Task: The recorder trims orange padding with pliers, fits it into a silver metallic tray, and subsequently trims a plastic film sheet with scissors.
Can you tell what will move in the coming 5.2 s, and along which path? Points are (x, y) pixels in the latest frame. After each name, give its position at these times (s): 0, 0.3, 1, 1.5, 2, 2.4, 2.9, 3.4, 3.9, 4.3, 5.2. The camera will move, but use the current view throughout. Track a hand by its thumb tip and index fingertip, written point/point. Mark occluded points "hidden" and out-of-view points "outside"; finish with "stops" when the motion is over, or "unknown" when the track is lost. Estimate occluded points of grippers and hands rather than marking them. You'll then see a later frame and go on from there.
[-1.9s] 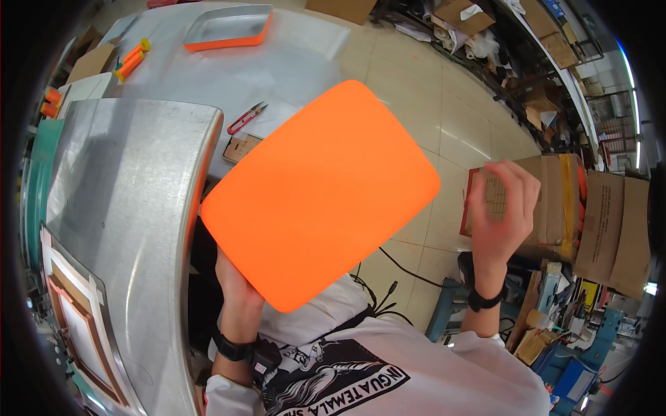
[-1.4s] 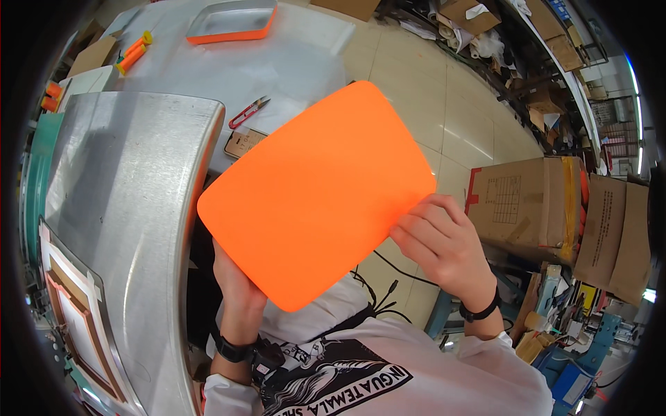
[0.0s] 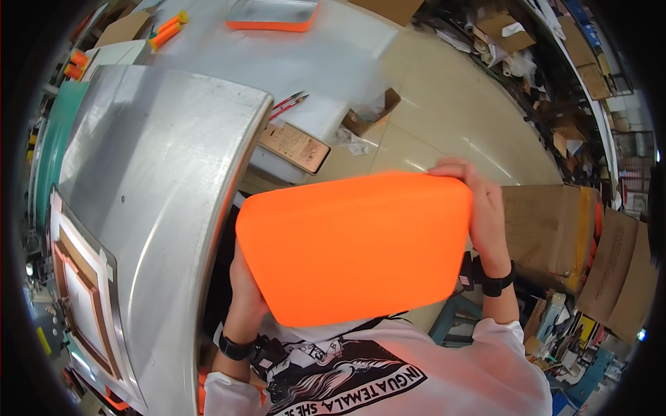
orange tray with silver lining: (354, 248) (342, 249) (393, 185) (271, 102) (259, 102) (256, 104) (252, 78) stops
translucent plastic sheet: hidden hidden hidden hidden (334, 81) (328, 67) (396, 16) (417, 69) (376, 49) (340, 67) (326, 69)
left hand: (241, 232)/(266, 223) (246, 234)/(270, 227) (329, 206)/(328, 192) (313, 186)/(311, 177) (308, 173)/(312, 163) (308, 173)/(307, 160) (354, 161)/(353, 136) (332, 96)/(306, 53) (286, 96)/(219, 29) (368, 211)/(368, 145) (343, 198)/(344, 173)
right hand: (463, 169)/(438, 174) (461, 175)/(450, 143) (334, 288)/(324, 253) (380, 73)/(391, 65) (377, 58)/(376, 66) (366, 30)/(368, 30) outside (547, 67)/(528, 52) (542, 60)/(523, 54) (410, 51)/(399, 50) (380, 76)/(372, 75)

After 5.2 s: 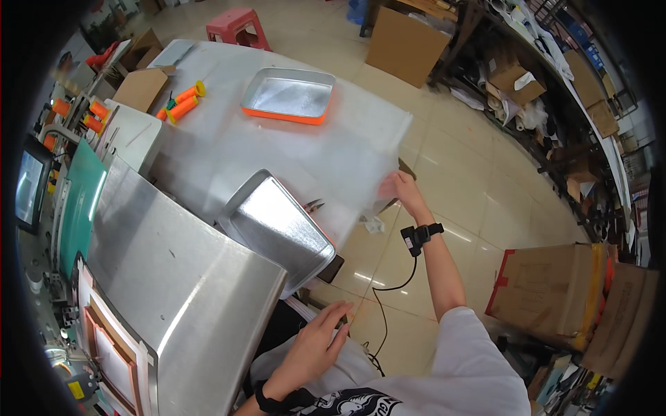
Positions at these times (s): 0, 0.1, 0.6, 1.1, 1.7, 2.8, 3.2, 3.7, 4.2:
translucent plastic sheet with notched edge: hidden hidden (349, 172) (354, 158) (421, 255) outside (155, 414) (140, 406) outside
left hand: (349, 329)/(351, 305) (347, 329)/(349, 306) (340, 324)/(341, 301) (334, 318)/(334, 295) (311, 308)/(318, 262) outside/(169, 384) outside/(153, 404) outside unknown
right hand: (393, 173)/(386, 170) (387, 176)/(381, 170) (367, 203)/(376, 205) (394, 183)/(395, 183) (488, 296)/(490, 277) outside outside outside outside

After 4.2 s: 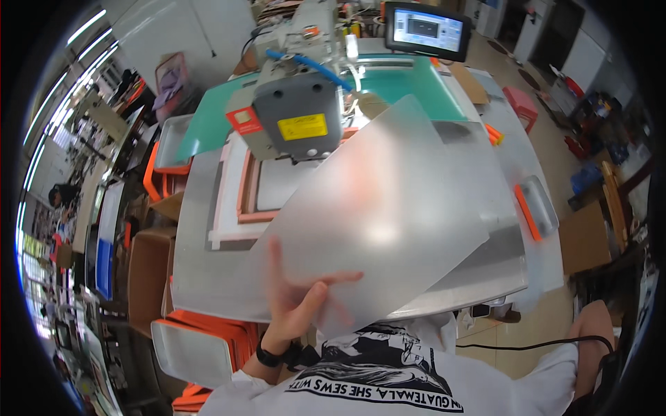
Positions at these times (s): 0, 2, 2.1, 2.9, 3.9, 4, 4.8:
translucent plastic sheet with notched edge: (369, 218) (345, 181) (348, 180) (344, 155) (359, 229) stops
left hand: (320, 283)/(266, 228) (380, 279)/(265, 191) (381, 281)/(267, 190) (364, 278)/(273, 203) (324, 201)/(350, 177) (322, 205)/(350, 180) (273, 214)/(314, 205)
right hand: (543, 282)/(543, 262) (545, 281)/(549, 231) (545, 283)/(550, 232) (618, 213)/(625, 143) (362, 47)/(358, 53) (346, 50)/(342, 50) (345, 16)/(336, 16)

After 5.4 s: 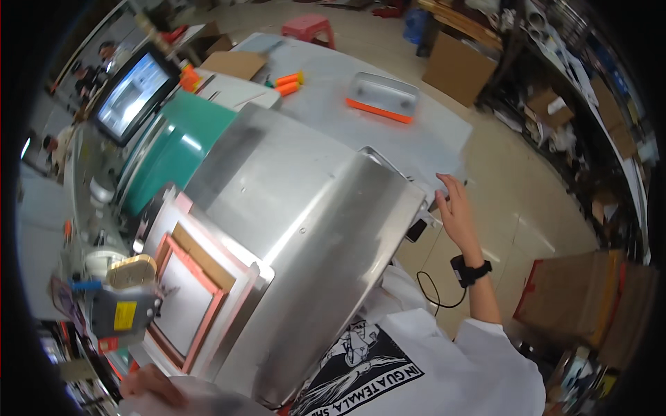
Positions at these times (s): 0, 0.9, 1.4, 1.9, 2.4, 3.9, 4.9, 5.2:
translucent plastic sheet with notched edge: (203, 400) (383, 206) (326, 247) (206, 291) (149, 346) (209, 373) (197, 373) (206, 390)
red thread snips: hidden hidden (438, 134) (324, 122) (182, 258) (182, 263) (201, 270) (185, 255)
left hand: (128, 392)/(123, 369) (331, 178)/(326, 189) (252, 237)/(250, 251) (153, 307)/(152, 313) (97, 364)/(106, 357) (174, 329)/(154, 297) (190, 355)/(141, 320) (188, 361)/(135, 307)
right hand: (430, 200)/(434, 181) (403, 185)/(402, 186) (451, 137)/(448, 128) (335, 121)/(313, 95) (200, 296)/(130, 244) (184, 304)/(137, 276) (209, 236)/(158, 220) (179, 290)/(127, 263)

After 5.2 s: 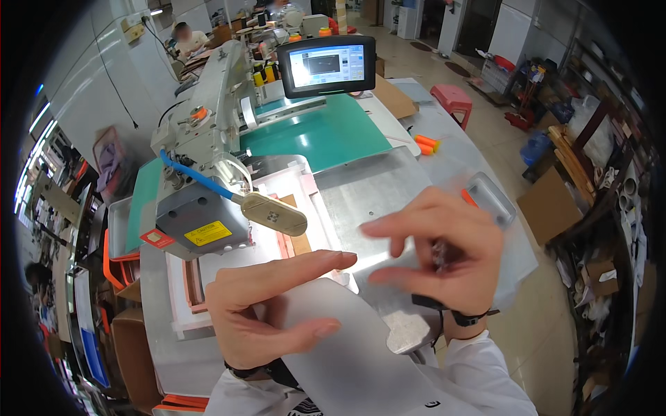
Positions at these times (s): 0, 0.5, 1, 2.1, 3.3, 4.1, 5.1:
translucent plastic sheet with notched edge: (349, 354) (332, 326) (304, 305) (377, 331) (359, 355) (368, 353) (366, 336)
red thread snips: (441, 255) (562, 234) (476, 285) (467, 313) (437, 359) (487, 308) (467, 315)
left hand: (335, 323)/(330, 253) (276, 259)/(270, 241) (188, 238)/(206, 252) (394, 366)/(388, 310) (400, 379)/(383, 340) (385, 357)/(385, 342) (392, 373)/(377, 342)
right hand: (379, 267)/(376, 222) (512, 234)/(510, 201) (470, 305)/(453, 290) (410, 349)/(416, 336) (430, 387)/(435, 356) (432, 366)/(427, 345) (407, 383)/(422, 338)

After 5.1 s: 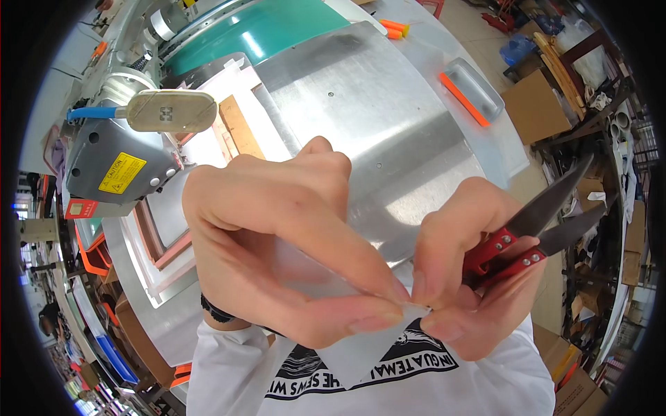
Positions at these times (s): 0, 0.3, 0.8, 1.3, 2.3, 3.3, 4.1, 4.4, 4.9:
translucent plastic sheet with notched edge: (333, 286) (352, 288) (350, 311) (353, 288) (350, 339) (353, 327) (308, 306) (310, 302) (302, 309)
red thread snips: (526, 237) (538, 232) (523, 217) (557, 207) (543, 185) hidden (464, 302) (461, 295) (454, 306)
left hand: (390, 351)/(355, 295) (398, 330)/(370, 277) (415, 299)/(359, 254) (399, 300)/(374, 266) (399, 327)/(407, 305) (388, 310)/(389, 279) (347, 322)/(347, 294) (345, 324)/(344, 295) (357, 338)/(334, 299)
right hand: (419, 372)/(443, 284) (423, 345)/(448, 274) (474, 307)/(456, 253) (450, 284)/(447, 263) (442, 290)/(434, 271) (449, 247)/(429, 237) (475, 347)/(453, 266) (472, 344)/(452, 267) (456, 351)/(441, 267)

